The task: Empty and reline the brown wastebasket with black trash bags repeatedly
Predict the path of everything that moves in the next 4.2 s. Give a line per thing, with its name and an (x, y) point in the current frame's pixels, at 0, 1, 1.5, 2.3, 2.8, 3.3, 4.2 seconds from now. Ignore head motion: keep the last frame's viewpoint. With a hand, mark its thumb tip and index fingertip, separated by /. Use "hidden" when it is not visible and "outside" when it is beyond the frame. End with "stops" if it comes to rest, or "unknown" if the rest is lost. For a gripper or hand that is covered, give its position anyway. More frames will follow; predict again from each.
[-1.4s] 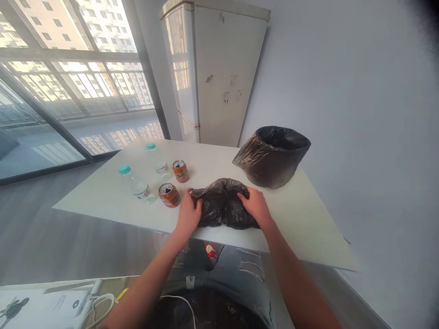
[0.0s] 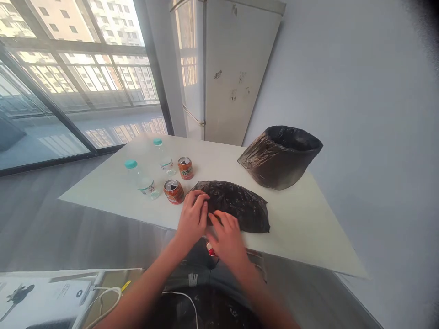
empty black trash bag: (230, 206) (251, 210) (250, 209) (242, 212) (251, 211) (244, 208) (239, 209)
left hand: (204, 203)/(211, 201) (232, 243)/(235, 203) (233, 201)/(233, 186) (243, 211)/(243, 197) (245, 207)/(244, 186) (225, 214)/(230, 216) (245, 214)/(247, 202)
right hand: (211, 229)/(209, 216) (278, 215)/(268, 210) (269, 206)/(268, 208) (247, 208)/(244, 198) (262, 209)/(258, 203) (252, 249)/(250, 226) (254, 214)/(245, 199)

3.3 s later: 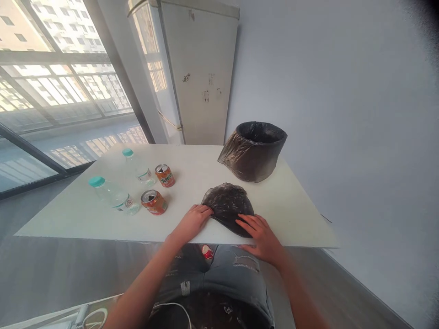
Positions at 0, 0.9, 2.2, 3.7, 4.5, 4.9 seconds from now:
empty black trash bag: (228, 207) (223, 208) (231, 216) (211, 215) (213, 217) (214, 213)
left hand: (210, 216)/(215, 216) (229, 212)/(230, 199) (225, 211)/(230, 194) (214, 217)/(215, 201) (214, 220)/(216, 202) (187, 209)/(190, 205)
right hand: (240, 245)/(235, 223) (237, 210)/(227, 198) (241, 223)/(240, 212) (215, 212)/(209, 201) (213, 215)/(211, 200) (201, 225)/(197, 207)

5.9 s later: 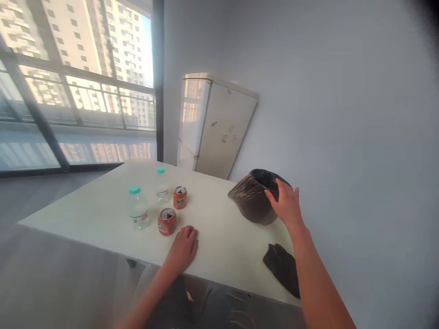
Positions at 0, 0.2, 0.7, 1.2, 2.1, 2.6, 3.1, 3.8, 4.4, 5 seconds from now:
brown wastebasket: (261, 197) (255, 199) (222, 211) stops
black bin liner bag: (257, 195) (252, 195) (221, 208) (225, 212) stops
clear bottle with teal cap: (138, 208) (138, 208) (138, 208) (137, 195) (235, 201) stops
clear bottle with teal cap: (161, 186) (161, 186) (161, 186) (161, 186) (161, 186) (161, 186) (161, 186) (168, 161) (215, 190) (215, 190)
orange soda can: (167, 221) (167, 221) (167, 221) (167, 221) (167, 221) (168, 218) (224, 197) (215, 207) hidden hidden
orange soda can: (180, 197) (180, 197) (180, 197) (180, 197) (180, 197) (180, 197) (180, 197) (180, 197) (180, 197) (171, 186)
left hand: (195, 240)/(198, 236) (196, 241)/(200, 238) (140, 203)/(118, 194) (169, 188)/(138, 180) (188, 199)/(180, 185) (176, 214)/(170, 203) (237, 192)/(233, 184) (175, 157)/(157, 146) (196, 170)/(203, 161) (177, 186)/(170, 184)
right hand: (269, 190)/(274, 182) (257, 189)/(258, 191) (221, 213)/(222, 205) (244, 237)/(242, 232) (241, 239)/(238, 239) (240, 241)/(238, 239) (241, 237)/(237, 238) (239, 241)/(236, 239) (240, 239)/(238, 240) (241, 236)/(237, 239)

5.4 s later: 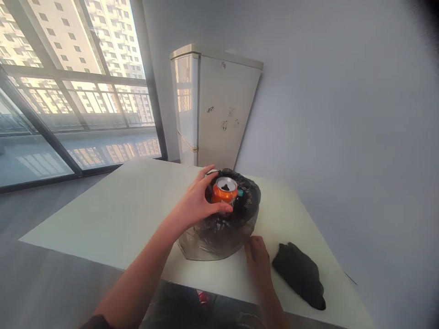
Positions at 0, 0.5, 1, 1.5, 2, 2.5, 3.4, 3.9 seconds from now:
black bin liner bag: (220, 221) (218, 215) (218, 188) (220, 169) (229, 168) (229, 180) (230, 179) (227, 181)
clear bottle with teal cap: (208, 195) (208, 195) (208, 195) (234, 167) (234, 171) hidden hidden hidden
orange soda can: (224, 194) (214, 212) hidden hidden hidden hidden hidden hidden
left hand: (234, 205)/(226, 176) (188, 234)/(177, 199) (168, 147)/(170, 154) (160, 134)/(165, 144) (203, 144)/(212, 150) (229, 175)/(231, 176) (226, 170)/(233, 171) (228, 167)/(228, 175)
right hand: (246, 240)/(242, 244) (251, 205)/(267, 192) (281, 167)/(271, 171) (286, 157)/(278, 152) (264, 152)/(256, 159) (236, 168)/(235, 167) (234, 165)/(239, 154) (230, 172)/(233, 181)

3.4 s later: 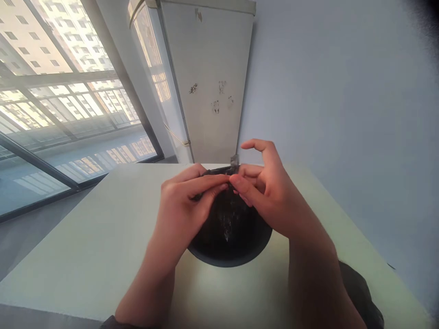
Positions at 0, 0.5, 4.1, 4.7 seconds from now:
empty black trash bag: (359, 294) (359, 294) (370, 328) outside
black bin liner bag: (228, 210) (223, 211) (299, 226) (299, 226)
left hand: (220, 184)/(232, 184) (223, 181)/(226, 192) unknown
right hand: (233, 178)/(239, 153) (227, 187)/(234, 202) outside outside

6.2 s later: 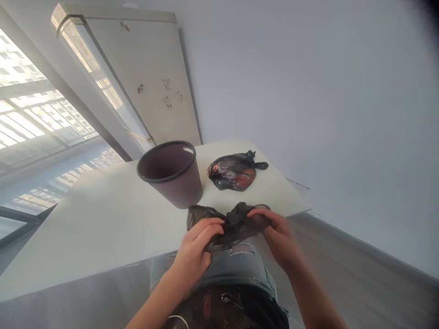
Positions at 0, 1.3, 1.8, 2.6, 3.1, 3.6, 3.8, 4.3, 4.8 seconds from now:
empty black trash bag: (230, 226) (228, 238) (215, 211) (141, 247) (156, 208) (202, 256) (202, 240) (213, 255) (232, 261)
left hand: (201, 247)/(222, 234) (228, 293)/(232, 283) (226, 305)/(235, 301) (102, 282)/(90, 306) (121, 271)/(124, 278) (173, 259)/(178, 260) (157, 234)/(168, 239) (154, 237)/(163, 244) (179, 285)/(170, 275)

